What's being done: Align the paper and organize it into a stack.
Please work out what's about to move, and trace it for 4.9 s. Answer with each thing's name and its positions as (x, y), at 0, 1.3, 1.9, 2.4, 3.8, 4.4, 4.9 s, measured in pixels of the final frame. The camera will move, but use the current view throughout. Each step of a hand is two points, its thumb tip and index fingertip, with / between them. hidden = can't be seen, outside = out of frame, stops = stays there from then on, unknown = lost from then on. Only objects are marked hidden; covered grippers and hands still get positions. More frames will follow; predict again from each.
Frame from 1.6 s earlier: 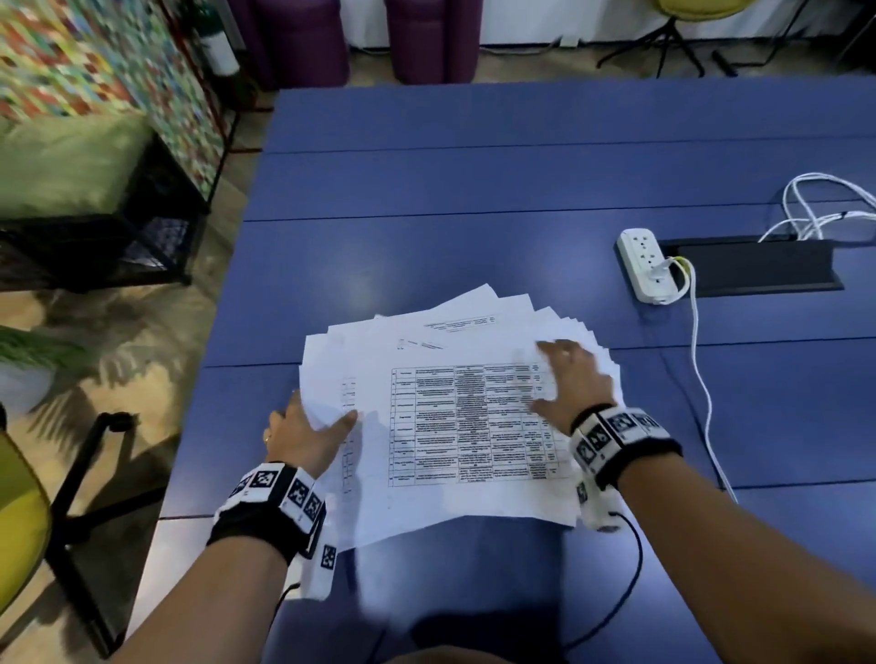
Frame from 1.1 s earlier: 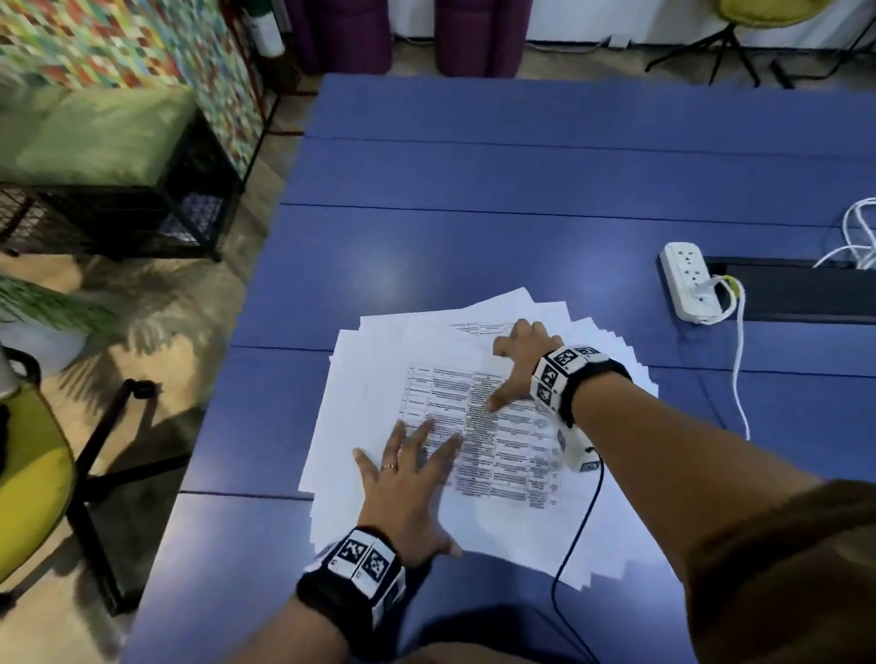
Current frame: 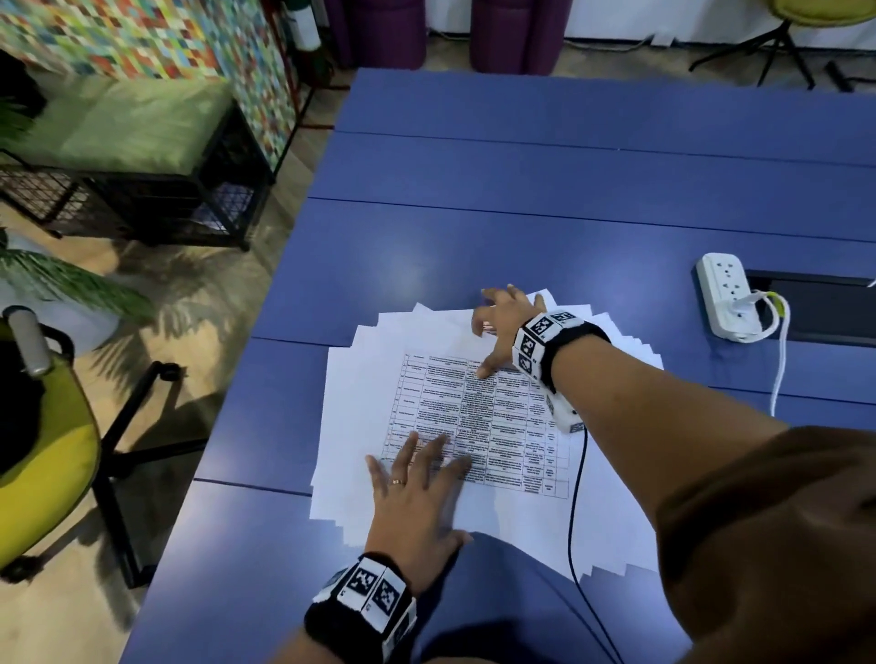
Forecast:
stack of printed white paper sheets: (472, 424) (475, 455) (476, 455) (455, 444) (447, 445) (443, 444) (463, 408)
left hand: (477, 544)/(467, 455) (418, 416)/(381, 401) (426, 437)/(381, 421) (406, 440)/(370, 421) (406, 437)/(368, 427) (395, 434)/(374, 426) (402, 414)/(396, 368)
right hand: (476, 379)/(477, 331) (589, 455)/(606, 442) (549, 438)/(568, 427) (512, 447)/(525, 411) (506, 440)/(526, 387) (512, 444)/(541, 401) (549, 425)/(568, 412)

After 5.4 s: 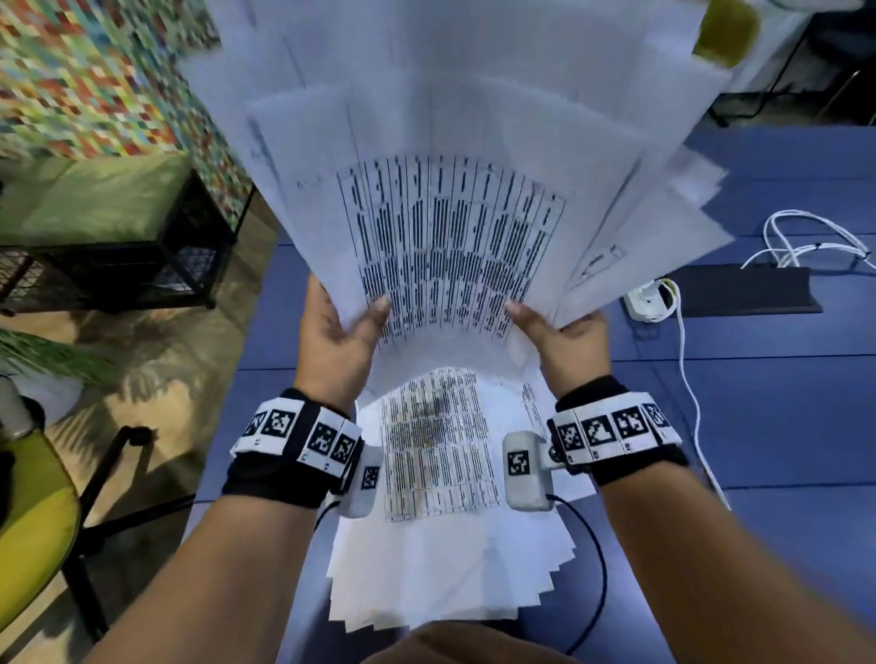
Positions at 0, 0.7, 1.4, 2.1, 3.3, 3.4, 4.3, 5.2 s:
stack of printed white paper sheets: (452, 219) (448, 297) (439, 301) (447, 288) (450, 301) (450, 309) (450, 320) (455, 333)
left hand: (382, 306)/(346, 257) (414, 319)/(369, 269) (407, 287)/(315, 218) (386, 269)/(319, 170) (408, 288)/(288, 207) (414, 313)/(340, 253) (414, 328)/(401, 330) (420, 363)/(376, 376)
right hand: (504, 300)/(534, 316) (479, 316)/(514, 302) (509, 296)/(611, 190) (550, 277)/(543, 159) (545, 275)/(558, 188) (532, 270)/(559, 184) (514, 291)/(569, 245) (481, 382)/(519, 386)

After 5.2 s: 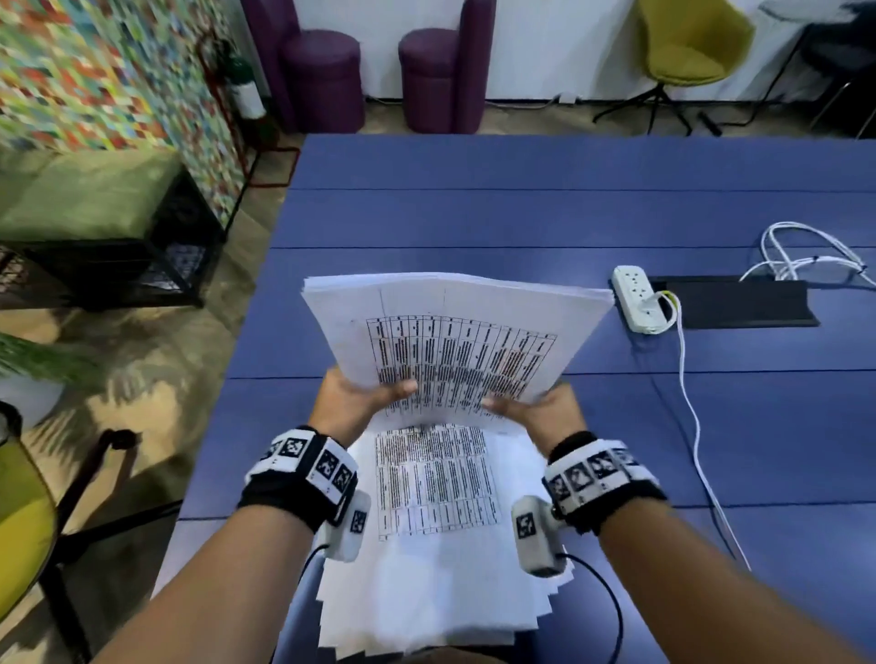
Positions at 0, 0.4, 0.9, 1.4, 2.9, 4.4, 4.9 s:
stack of printed white paper sheets: (454, 349) (435, 427) (428, 469) (437, 466) (442, 289) (439, 301) (443, 274)
left hand: (418, 380)/(372, 394) (414, 438)/(395, 436) (397, 479)/(356, 459) (392, 468)/(372, 450) (364, 327)/(354, 305) (399, 350)/(357, 310) (392, 309)/(342, 263)
right hand: (481, 400)/(520, 405) (480, 430)/(495, 420) (475, 459)/(495, 449) (483, 456)/(517, 439) (494, 342)/(528, 333) (493, 338)/(539, 300) (515, 304)/(562, 278)

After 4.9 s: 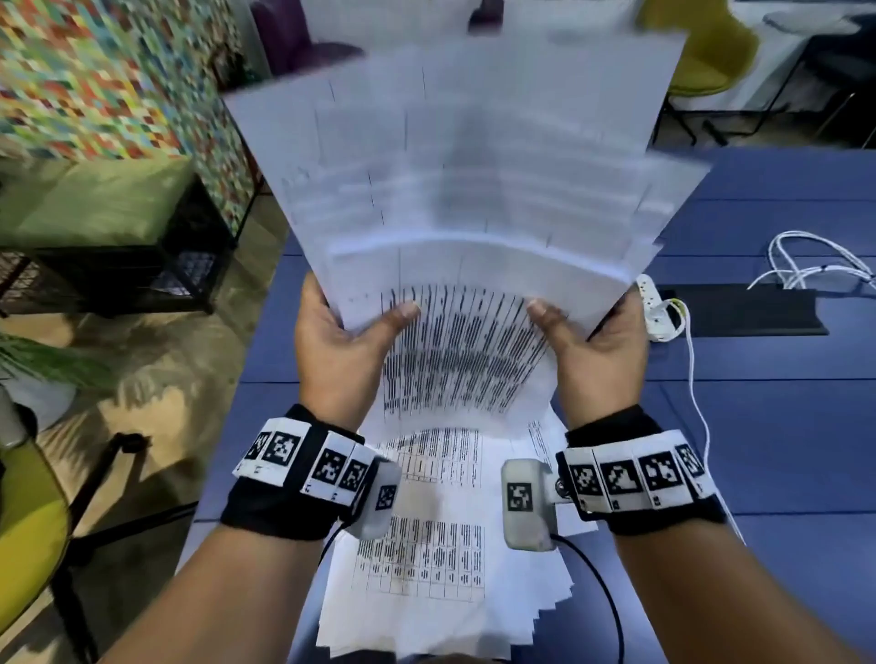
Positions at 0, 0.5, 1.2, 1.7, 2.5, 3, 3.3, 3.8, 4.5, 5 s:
stack of printed white paper sheets: (458, 281) (461, 257) (457, 326) (451, 327) (448, 348) (432, 354) (432, 345) (450, 354) (454, 326) (462, 344)
left hand: (409, 314)/(361, 270) (396, 306)/(373, 268) (416, 364)/(390, 332) (414, 365)/(395, 345) (413, 367)/(397, 354) (406, 368)/(399, 345) (404, 371)/(400, 352) (409, 368)/(385, 378) (404, 314)/(394, 285) (421, 323)/(399, 301)
right hand: (529, 311)/(575, 285) (526, 300)/(555, 280) (508, 333)/(539, 338) (509, 278)/(571, 140) (507, 283)/(525, 204) (428, 304)/(449, 212) (401, 314)/(446, 150) (482, 381)/(518, 346) (521, 313)/(543, 286) (508, 331)/(536, 330)

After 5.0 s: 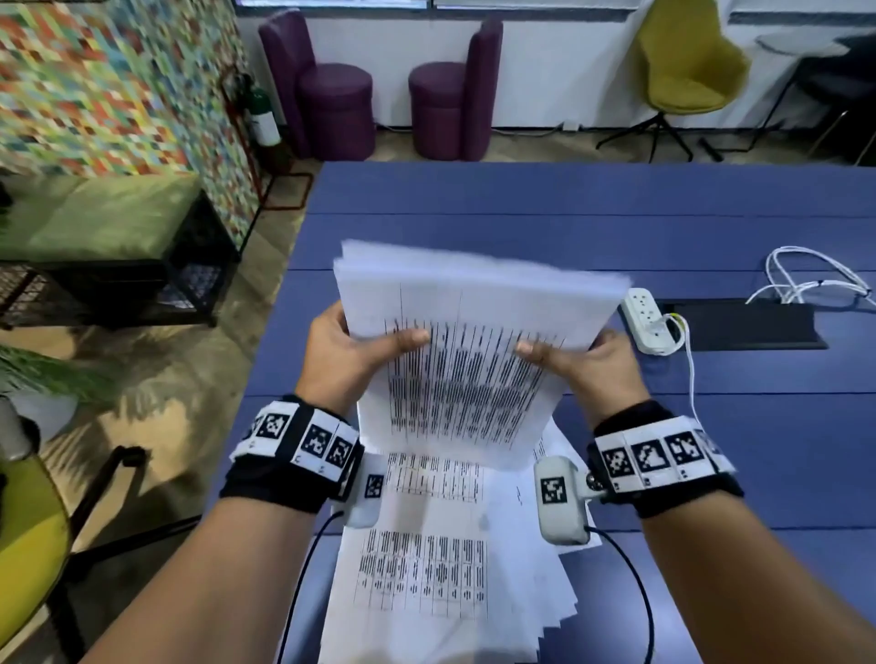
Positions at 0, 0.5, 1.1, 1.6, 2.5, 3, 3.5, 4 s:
stack of printed white paper sheets: (465, 359) (461, 363) (454, 374) (455, 369) (471, 374) (437, 445) (416, 520) (403, 514)
left hand: (425, 338)/(403, 316) (415, 327)/(388, 289) (357, 275)/(363, 287) (362, 285)/(364, 289) (421, 394)/(401, 377) (383, 442)/(368, 427) (369, 511)/(338, 503) (352, 500)/(345, 508)
right hand: (511, 347)/(537, 345) (511, 332)/(542, 287) (520, 335)/(535, 282) (522, 334)/(567, 289) (499, 403)/(532, 394) (478, 435)/(502, 417) (471, 509)/(487, 503) (445, 498)/(455, 496)

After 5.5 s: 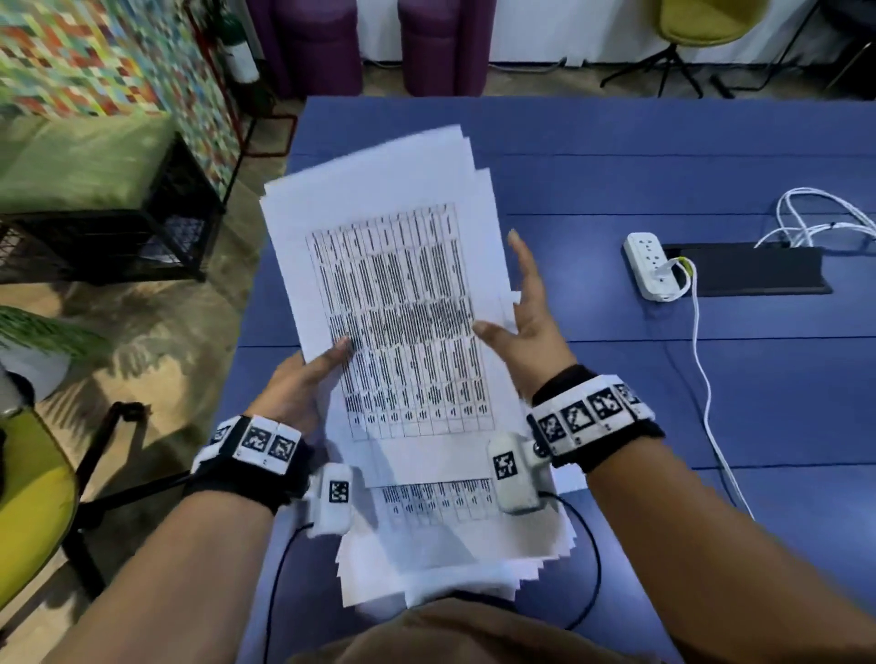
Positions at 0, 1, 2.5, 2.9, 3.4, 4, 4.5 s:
stack of printed white paper sheets: (400, 315) (463, 264) (473, 260) (473, 246) (477, 244) (470, 271) (467, 267)
left hand: (356, 344)/(348, 331) (408, 322)/(378, 288) (418, 284)/(386, 259) (413, 274)/(384, 247) (414, 292)/(389, 260) (405, 284)/(388, 259) (407, 283)/(387, 257)
right hand: (476, 329)/(505, 244) (510, 326)/(538, 284) (513, 299)/(571, 310) (522, 264)/(553, 240) (634, 143)/(636, 144) (514, 236)/(670, 96) (522, 233)/(630, 89)

